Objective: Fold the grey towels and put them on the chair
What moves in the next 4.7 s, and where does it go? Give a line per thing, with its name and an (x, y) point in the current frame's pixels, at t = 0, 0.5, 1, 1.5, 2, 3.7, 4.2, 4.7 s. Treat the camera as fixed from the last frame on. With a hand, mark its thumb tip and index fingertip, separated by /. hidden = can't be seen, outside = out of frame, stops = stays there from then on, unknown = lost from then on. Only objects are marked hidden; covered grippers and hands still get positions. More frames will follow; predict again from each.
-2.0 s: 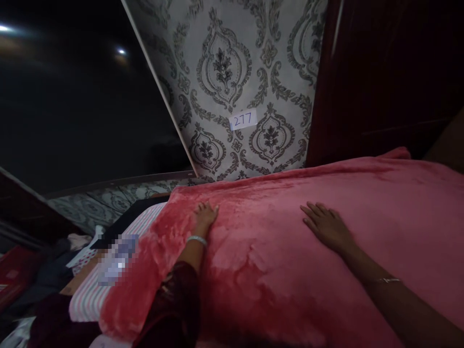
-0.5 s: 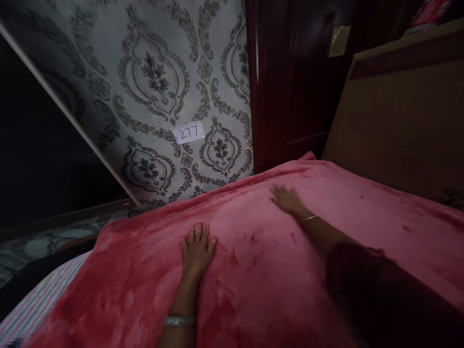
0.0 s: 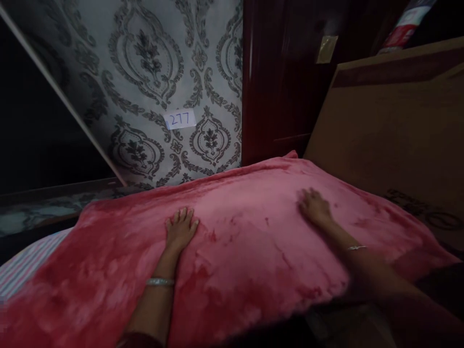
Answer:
left hand: (196, 220)/(192, 211) (217, 232)/(215, 217) (143, 245)/(131, 240) (212, 217)/(213, 206) (135, 225)/(129, 223) (171, 270)/(169, 251) (185, 224)/(176, 217) unknown
right hand: (301, 200)/(303, 193) (237, 230)/(231, 219) stops

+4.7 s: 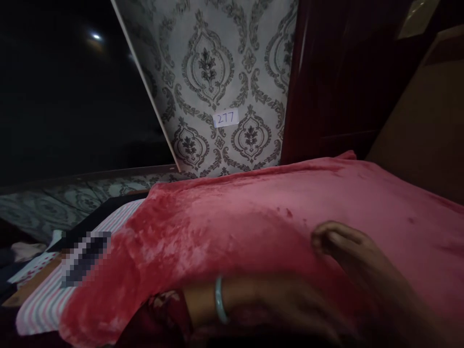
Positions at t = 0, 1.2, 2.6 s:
right hand: (323, 235)/(314, 239) (408, 213)/(422, 215) outside

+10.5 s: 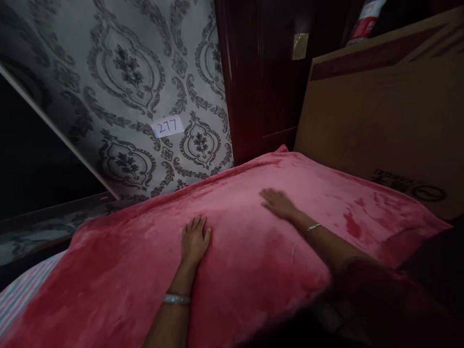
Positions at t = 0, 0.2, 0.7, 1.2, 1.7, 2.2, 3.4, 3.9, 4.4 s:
left hand: (208, 228)/(205, 218) (208, 228)/(205, 218) (209, 228)/(205, 217) (201, 225)/(203, 217) (203, 227)/(202, 217) (206, 228)/(203, 219) (237, 226)/(227, 212) unknown
right hand: (263, 205)/(260, 196) (317, 197)/(321, 192) (358, 215)/(363, 209) (253, 230)/(245, 212) (228, 233)/(223, 216) (241, 237)/(234, 220) (310, 212)/(304, 211) stops

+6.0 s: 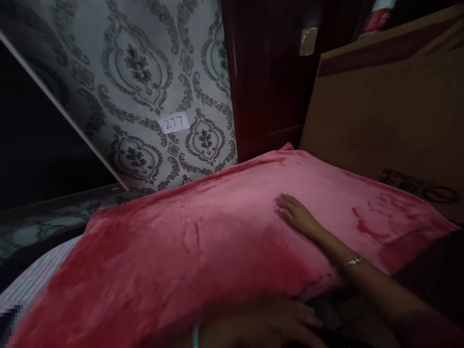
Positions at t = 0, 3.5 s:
left hand: outside (229, 222)/(228, 211)

